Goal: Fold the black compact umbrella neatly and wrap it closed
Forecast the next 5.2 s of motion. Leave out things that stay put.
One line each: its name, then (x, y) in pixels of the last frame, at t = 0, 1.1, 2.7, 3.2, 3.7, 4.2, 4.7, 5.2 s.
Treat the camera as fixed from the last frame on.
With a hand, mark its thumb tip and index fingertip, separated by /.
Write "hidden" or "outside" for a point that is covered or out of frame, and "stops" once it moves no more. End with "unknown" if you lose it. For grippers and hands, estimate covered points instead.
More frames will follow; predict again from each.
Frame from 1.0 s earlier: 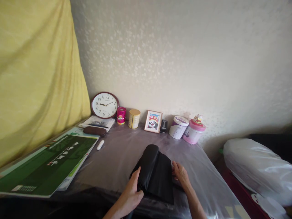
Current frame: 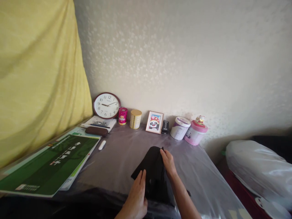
black compact umbrella: (153, 172) (151, 169) (170, 170) (162, 170) (160, 173) (159, 173) (159, 174) (156, 174)
left hand: (141, 201)/(144, 171) (141, 195)/(147, 174) (151, 193)/(145, 163) (149, 192)/(145, 166) (145, 197)/(147, 167) (143, 199)/(149, 169) (143, 203)/(147, 171) (143, 201)/(142, 177)
right hand: (161, 149)/(160, 153) (147, 170)/(142, 169) unknown

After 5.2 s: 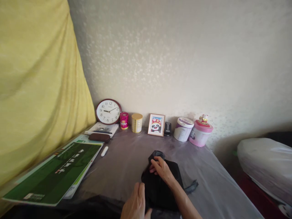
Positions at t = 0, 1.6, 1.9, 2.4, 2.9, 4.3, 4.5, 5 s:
left hand: (145, 209)/(144, 183) (146, 208)/(152, 179) (144, 212)/(151, 179) (145, 216)/(150, 183) (149, 201)/(152, 183) (145, 209)/(152, 178) (144, 208)/(151, 177) (144, 207)/(150, 176)

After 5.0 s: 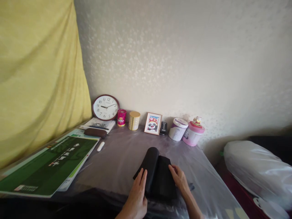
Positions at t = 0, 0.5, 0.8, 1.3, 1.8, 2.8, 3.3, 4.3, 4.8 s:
left hand: (140, 198)/(146, 171) (141, 204)/(146, 173) (141, 206)/(146, 175) (140, 192)/(142, 175) (141, 196)/(147, 173) (140, 202)/(144, 171) (140, 198)/(143, 170) (140, 199)/(143, 171) (140, 195)/(139, 171)
right hand: (170, 165)/(168, 167) (160, 155)/(158, 155) (150, 153)/(152, 150) (147, 156)/(145, 156) (145, 166)/(140, 167) (165, 156)/(163, 153) (167, 164)/(167, 168) (153, 151)/(153, 149) (144, 155)/(147, 149)

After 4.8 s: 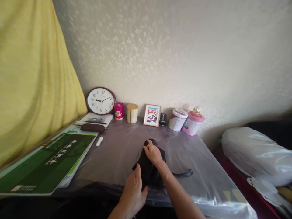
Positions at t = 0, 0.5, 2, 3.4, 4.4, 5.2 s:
left hand: (142, 185)/(140, 163) (140, 188)/(147, 164) (140, 185)/(142, 161) (139, 189)/(141, 163) stops
right hand: (145, 147)/(147, 141) (146, 155)/(142, 153) (166, 154)/(164, 156) (146, 147)/(145, 146) (145, 143)/(142, 145) (161, 152)/(161, 151)

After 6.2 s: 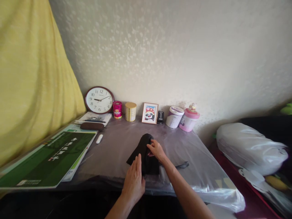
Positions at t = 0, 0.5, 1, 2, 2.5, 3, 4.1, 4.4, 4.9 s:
black compact umbrella: (145, 155) (144, 154) (144, 155) (144, 155) (144, 154) (142, 152) (148, 151) (149, 151) (151, 151)
left hand: (138, 178)/(140, 155) (139, 178)/(142, 156) (139, 177)/(141, 158) (140, 176)/(140, 156) (139, 177)/(141, 157) (142, 180)/(145, 159) (150, 181)/(149, 175) (154, 184)/(155, 177) (153, 181)/(151, 166)
right hand: (148, 145)/(149, 140) (145, 151)/(143, 145) (143, 145)/(139, 146) (151, 147)/(151, 144) (151, 145)/(151, 143) (143, 143)/(149, 141) (151, 140)/(151, 140) (152, 141)/(150, 141) (155, 141)/(150, 141)

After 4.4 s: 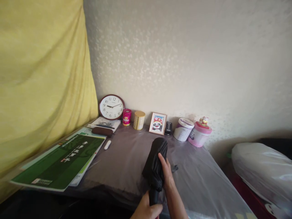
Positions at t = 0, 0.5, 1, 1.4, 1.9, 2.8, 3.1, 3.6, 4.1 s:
black compact umbrella: (156, 165) (159, 165) (161, 167) (159, 167) (157, 169) (157, 172) (157, 169) (155, 168) (150, 170)
left hand: (161, 206)/(161, 197) (160, 202)/(158, 183) (159, 202)/(154, 176) (146, 206)/(147, 174) (153, 207)/(148, 175) (157, 206)/(151, 176) (142, 204)/(147, 173) (152, 187)/(143, 165) (142, 190)/(148, 170)

